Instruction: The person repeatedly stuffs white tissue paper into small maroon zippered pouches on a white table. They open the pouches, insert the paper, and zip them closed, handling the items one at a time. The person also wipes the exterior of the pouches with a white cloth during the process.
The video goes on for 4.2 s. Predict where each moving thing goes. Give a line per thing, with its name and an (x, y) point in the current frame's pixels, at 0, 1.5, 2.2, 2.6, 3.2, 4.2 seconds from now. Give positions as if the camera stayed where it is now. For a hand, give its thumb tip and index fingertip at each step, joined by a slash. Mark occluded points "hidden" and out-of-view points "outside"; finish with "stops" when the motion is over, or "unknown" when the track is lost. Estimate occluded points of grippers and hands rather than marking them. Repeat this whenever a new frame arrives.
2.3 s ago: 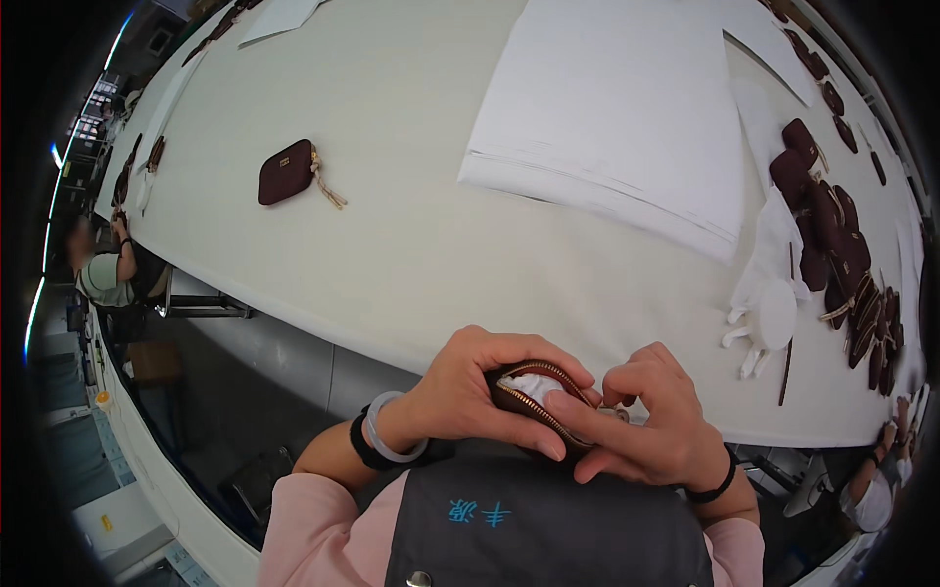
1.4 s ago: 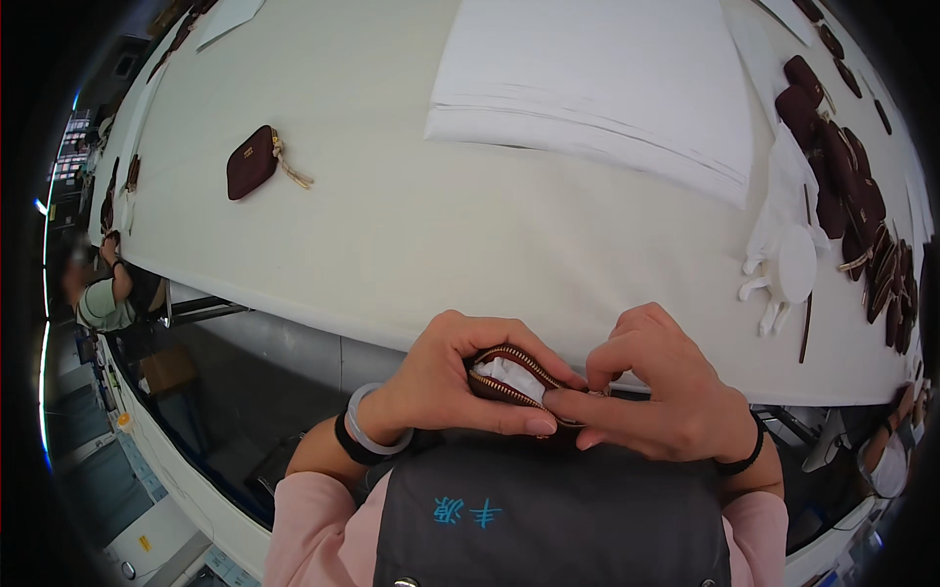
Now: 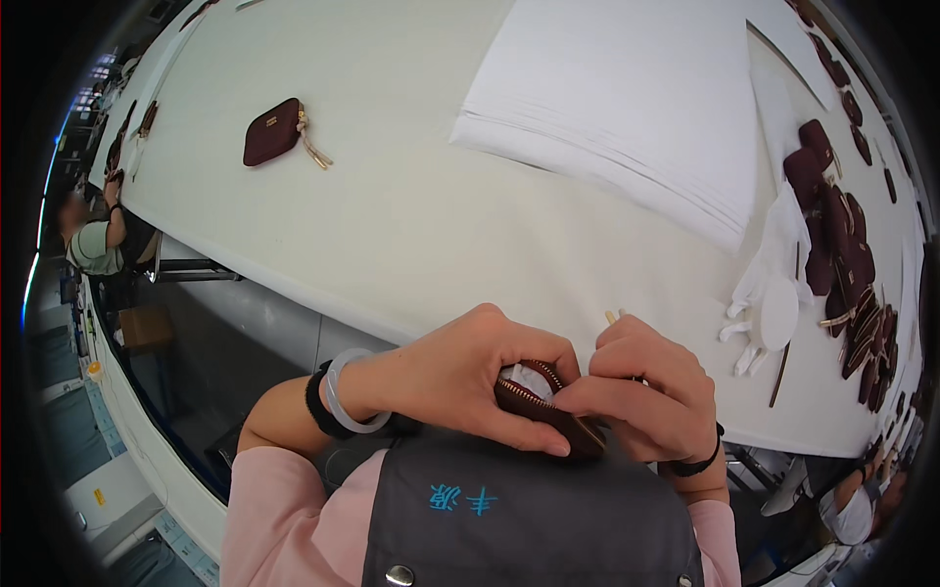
maroon zippered pouch: (546, 408) (549, 304) (547, 232) (565, 243) stops
round white cloth pad: (777, 314) (777, 314) (777, 314) (777, 314) (762, 311) (535, 220)
left hand: (549, 450)/(568, 405) (521, 244)/(551, 236) (467, 224)/(459, 181) (465, 229)/(462, 179) (495, 243)/(499, 206) (495, 239)/(508, 202)
right hand: (574, 412)/(565, 395) (637, 189)/(614, 151) (518, 322)/(522, 191) (548, 257)/(525, 163) (742, 314)/(789, 286) (546, 274)/(517, 186)

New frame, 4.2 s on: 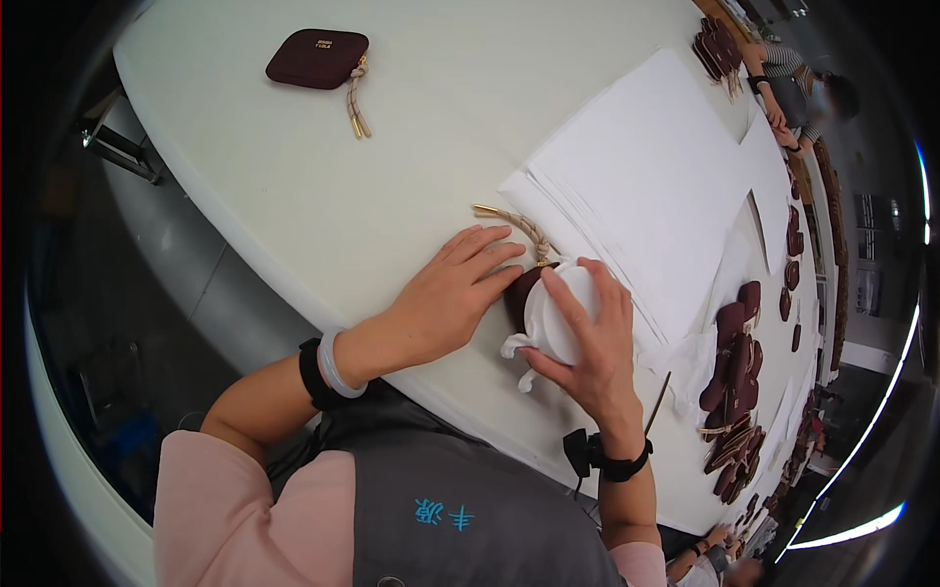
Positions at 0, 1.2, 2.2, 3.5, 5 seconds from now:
maroon zippered pouch: (543, 308) (543, 308) (543, 308) (543, 308) (553, 380)
round white cloth pad: (561, 311) (669, 343) (628, 381) (668, 362) (668, 362)
left hand: (487, 294)/(517, 269) (480, 290)/(509, 278) (533, 309)/(554, 251) (564, 308)/(600, 264) (564, 344)/(572, 321)
right hand: (526, 344)/(548, 269) (603, 362)/(693, 303) (569, 393)/(644, 346) (602, 374)/(663, 334) (592, 394)/(609, 356)

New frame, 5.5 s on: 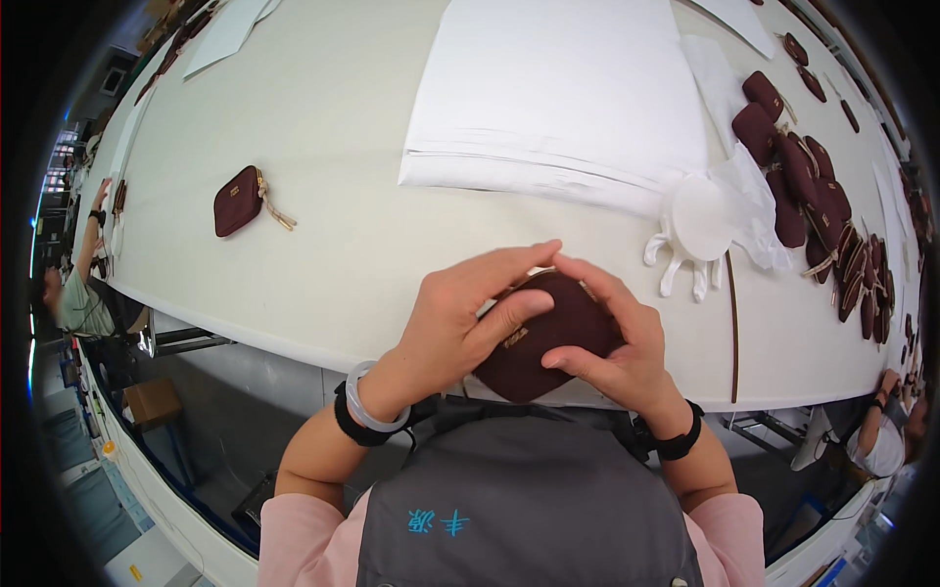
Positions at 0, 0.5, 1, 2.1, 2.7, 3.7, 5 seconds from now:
maroon zippered pouch: (540, 335) (547, 366) (530, 355) (543, 269) (557, 273) (610, 224) (553, 267)
left hand: (541, 296)/(547, 252) (564, 404)/(555, 293) (544, 341)/(529, 258) (499, 242)/(528, 240) (483, 219)/(521, 210) (551, 258)/(520, 160) (446, 198)/(532, 194)
right hand: (539, 366)/(568, 256) (545, 354)/(563, 294) (571, 329)/(552, 324) (639, 210)/(569, 218) (687, 291)/(597, 194) (628, 252)/(665, 172) (657, 232)/(593, 193)

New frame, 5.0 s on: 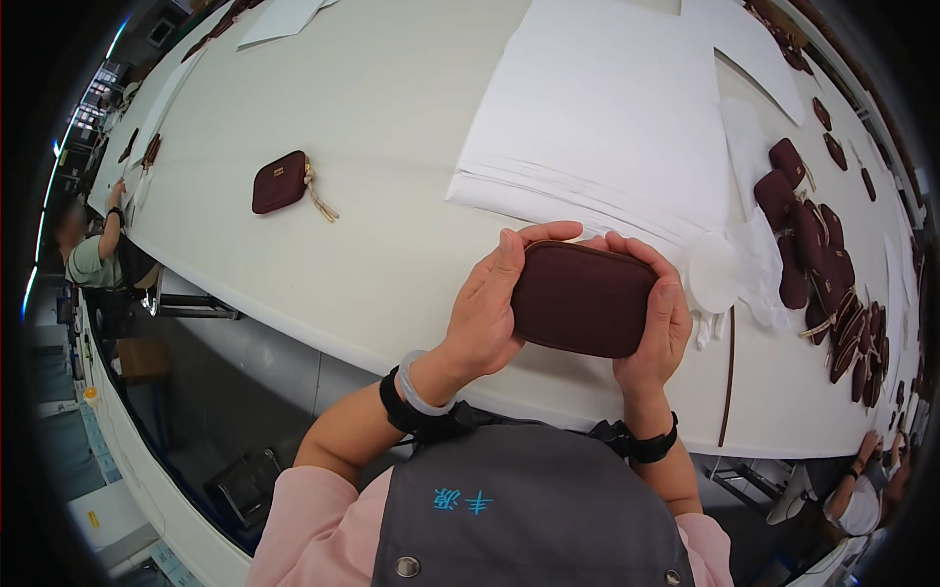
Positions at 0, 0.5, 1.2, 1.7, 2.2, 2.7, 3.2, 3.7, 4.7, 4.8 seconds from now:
maroon zippered pouch: (583, 299) (583, 275) (603, 264) (701, 314) (709, 327) (706, 334) (847, 298) stops
left hand: (499, 223)/(573, 231) (529, 216)/(557, 213) (529, 224)/(545, 207) (606, 242)/(620, 195) (678, 303)/(678, 248) (655, 302)/(662, 263) (556, 286)/(563, 263) (526, 283)/(540, 273) (294, 170)/(268, 149) (287, 176)/(256, 155)
right hand: (676, 281)/(625, 238) (645, 224)/(600, 221) (588, 303)/(605, 236) (699, 298)/(703, 256) (725, 302)/(713, 277) (739, 303)/(699, 280) (828, 345)/(831, 333) (751, 303)/(769, 282) (766, 351)/(776, 333) (764, 354)/(772, 336)

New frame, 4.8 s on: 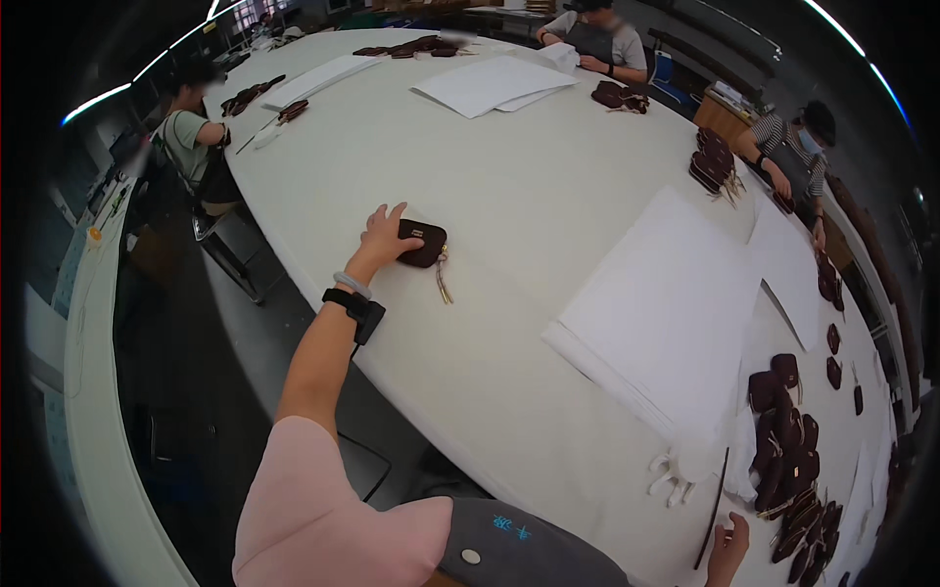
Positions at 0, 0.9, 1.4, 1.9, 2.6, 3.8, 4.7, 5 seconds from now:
maroon zippered pouch: (419, 244) (602, 473) (594, 478) (598, 472) (600, 483) (592, 473) (579, 461) (572, 471)
left hand: (417, 239)/(402, 203) (574, 465)/(585, 461) (570, 487)/(562, 486) (571, 487)/(578, 479) (562, 512)/(573, 505) (551, 477)/(565, 472) (552, 481)/(555, 474) (545, 477)/(556, 474)
right hand: (720, 528)/(731, 514) (606, 474)/(609, 452) (606, 480)/(607, 476) (622, 476)/(625, 476) (619, 482)/(626, 472) (602, 506)/(602, 490) (581, 491)/(585, 478) (580, 500)/(580, 487)

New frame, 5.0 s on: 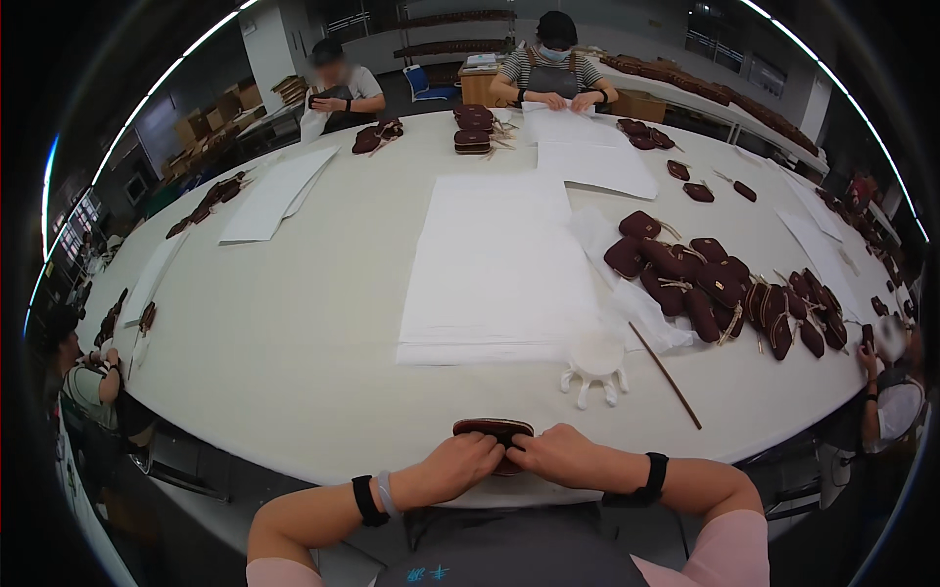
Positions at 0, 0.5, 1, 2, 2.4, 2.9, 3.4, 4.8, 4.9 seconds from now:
maroon zippered pouch: (493, 443) (497, 389) (509, 398) (509, 406) (509, 433) (489, 418) (484, 425) (503, 425) (500, 427)
left hand: (484, 464)/(490, 455) (496, 417)/(495, 410) (502, 438)/(495, 436) (509, 440)/(501, 440) (488, 467)/(482, 462) (481, 446)/(496, 424) (482, 450)/(500, 428) (499, 443)/(510, 430) (496, 446)/(513, 429)
right hand: (532, 461)/(521, 451) (530, 412)/(518, 405) (541, 424)/(520, 413) (536, 434)/(514, 424) (538, 449)/(519, 434) (534, 431)/(521, 398) (637, 374)/(629, 350) (549, 308)/(545, 303) (544, 295)/(544, 293)

